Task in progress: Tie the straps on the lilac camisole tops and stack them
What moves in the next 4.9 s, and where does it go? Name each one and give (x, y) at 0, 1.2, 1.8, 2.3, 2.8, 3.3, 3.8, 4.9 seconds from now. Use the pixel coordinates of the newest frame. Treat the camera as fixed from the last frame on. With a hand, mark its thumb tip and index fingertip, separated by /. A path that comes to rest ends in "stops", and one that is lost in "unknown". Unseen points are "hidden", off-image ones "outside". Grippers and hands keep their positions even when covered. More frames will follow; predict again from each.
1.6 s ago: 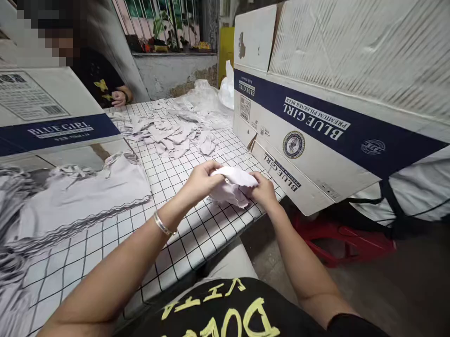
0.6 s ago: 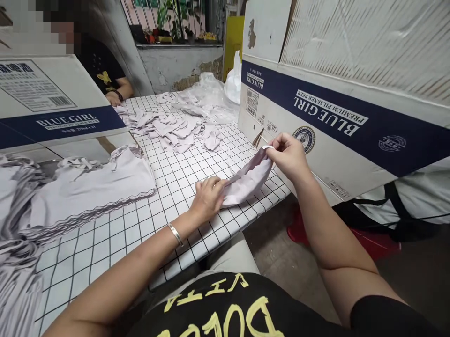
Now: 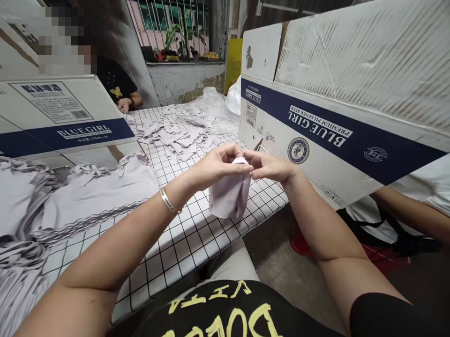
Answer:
lilac camisole top: (231, 192) (199, 151) (198, 230) (203, 170) (230, 165) (257, 159) (209, 175) (213, 206)
left hand: (251, 169)/(239, 163) (160, 168)/(164, 170) (158, 248)/(162, 259) (145, 165)/(146, 169) (208, 179)/(216, 162) (218, 167)/(213, 167) (169, 198)/(171, 203) (178, 207)/(182, 207)
right hand: (252, 175)/(237, 162) (242, 158)/(241, 157) (210, 253)/(217, 244) (246, 142)/(252, 145) unknown

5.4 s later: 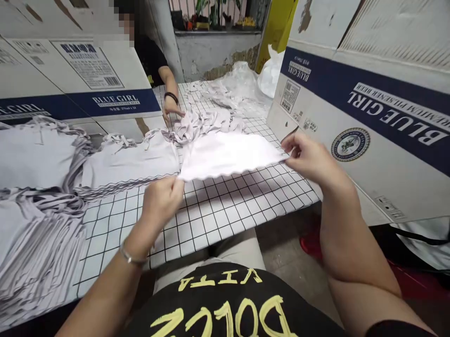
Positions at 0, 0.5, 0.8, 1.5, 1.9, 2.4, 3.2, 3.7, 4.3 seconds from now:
lilac camisole top: (231, 155) (214, 205) (212, 208) (212, 206) (200, 207) (208, 205) (204, 213) stops
left hand: (180, 182)/(178, 197) (175, 230)/(176, 237) (183, 205)/(184, 201) (198, 219)/(201, 202) (186, 197)/(201, 199) (189, 194)/(197, 193) (194, 189)/(191, 195) (201, 199)/(201, 199) (201, 199)/(198, 202)
right hand: (285, 160)/(282, 150) (256, 216)/(253, 210) (225, 186)/(225, 185) (185, 146)/(184, 146) (181, 150)/(179, 157) (184, 211)/(186, 215) (204, 191)/(204, 187) (204, 181)/(208, 177) (191, 193)/(201, 184)

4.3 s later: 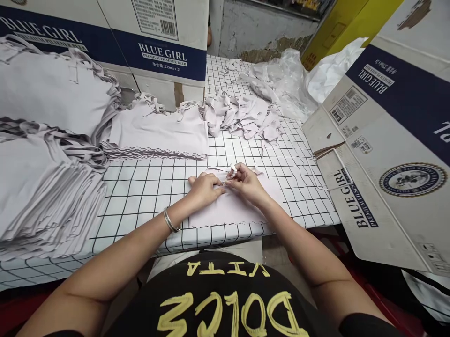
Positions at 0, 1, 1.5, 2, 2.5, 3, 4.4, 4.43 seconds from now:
lilac camisole top: (232, 203) (231, 203) (231, 203) (234, 203) (233, 199) (225, 196) (231, 194) (232, 194)
left hand: (227, 189)/(222, 191) (227, 189)/(220, 192) (226, 187)/(221, 190) (220, 221)/(223, 198) (198, 225)/(199, 199) (273, 243)/(280, 217) (278, 248)/(282, 221) (282, 238)/(283, 218)
right hand: (225, 182)/(234, 175) (222, 184)/(232, 176) (222, 185)/(230, 178) (221, 149)/(217, 147) (230, 155)/(235, 161) (250, 164)/(259, 166) (285, 112)/(285, 109) (287, 114)/(287, 111)

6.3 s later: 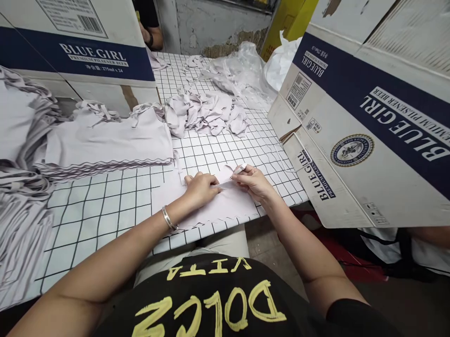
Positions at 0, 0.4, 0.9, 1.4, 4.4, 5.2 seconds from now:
lilac camisole top: (210, 202) (206, 203) (204, 203) (205, 201) (108, 142) (108, 142)
lilac camisole top: hidden hidden hidden hidden (267, 107) (298, 90)
left hand: (223, 188)/(219, 190) (223, 186)/(220, 191) (222, 186)/(219, 191) (224, 201)/(226, 189) (218, 115)/(213, 103) (314, 76)/(305, 66)
right hand: (232, 177)/(237, 173) (223, 181)/(227, 171) (221, 184)/(227, 174) (224, 169)/(225, 165) (284, 100)/(285, 104) outside/(402, 15)

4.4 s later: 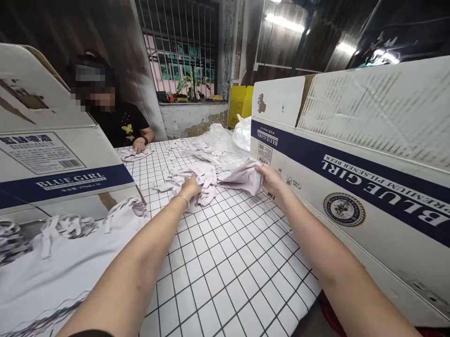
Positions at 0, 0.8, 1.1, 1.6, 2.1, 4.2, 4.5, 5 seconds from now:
lilac camisole top: (243, 176) (259, 204) (236, 223) (219, 286) (211, 307) hidden outside (191, 191)
left hand: (200, 189)/(194, 179) (267, 207)/(256, 190) (194, 221)/(200, 220) outside outside unknown
right hand: (255, 168)/(257, 170) (317, 139)/(312, 141) (276, 192)/(274, 189) (273, 265)/(266, 263) outside/(248, 307) (425, 226)/(447, 290) (353, 267)/(341, 247) (282, 222)/(276, 219)

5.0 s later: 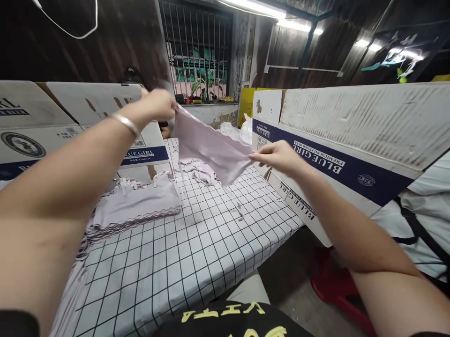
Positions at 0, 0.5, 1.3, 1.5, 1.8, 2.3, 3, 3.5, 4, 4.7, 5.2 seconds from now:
lilac camisole top: (211, 150) (217, 217) (221, 232) (221, 238) (221, 237) (217, 237) (222, 234) (214, 245) (217, 245) (217, 244) (212, 243)
left hand: (179, 107)/(174, 114) (261, 224)/(265, 228) (197, 276)/(205, 272) (185, 262)/(189, 262) (209, 261)/(211, 249) (214, 279)/(218, 252) (202, 218)/(205, 219) (205, 230)/(200, 233) (207, 234)/(205, 236) (205, 233)/(205, 237) (193, 252)/(193, 229)
right hand: (249, 159)/(250, 163) (193, 286)/(190, 274) (254, 224)/(264, 225) (254, 234)/(267, 236) (196, 213)/(207, 216) (192, 181)/(192, 180) (209, 248)/(206, 248) (214, 229)/(213, 229) (209, 226)/(211, 221) (207, 229)/(209, 227) (204, 217)/(206, 214)

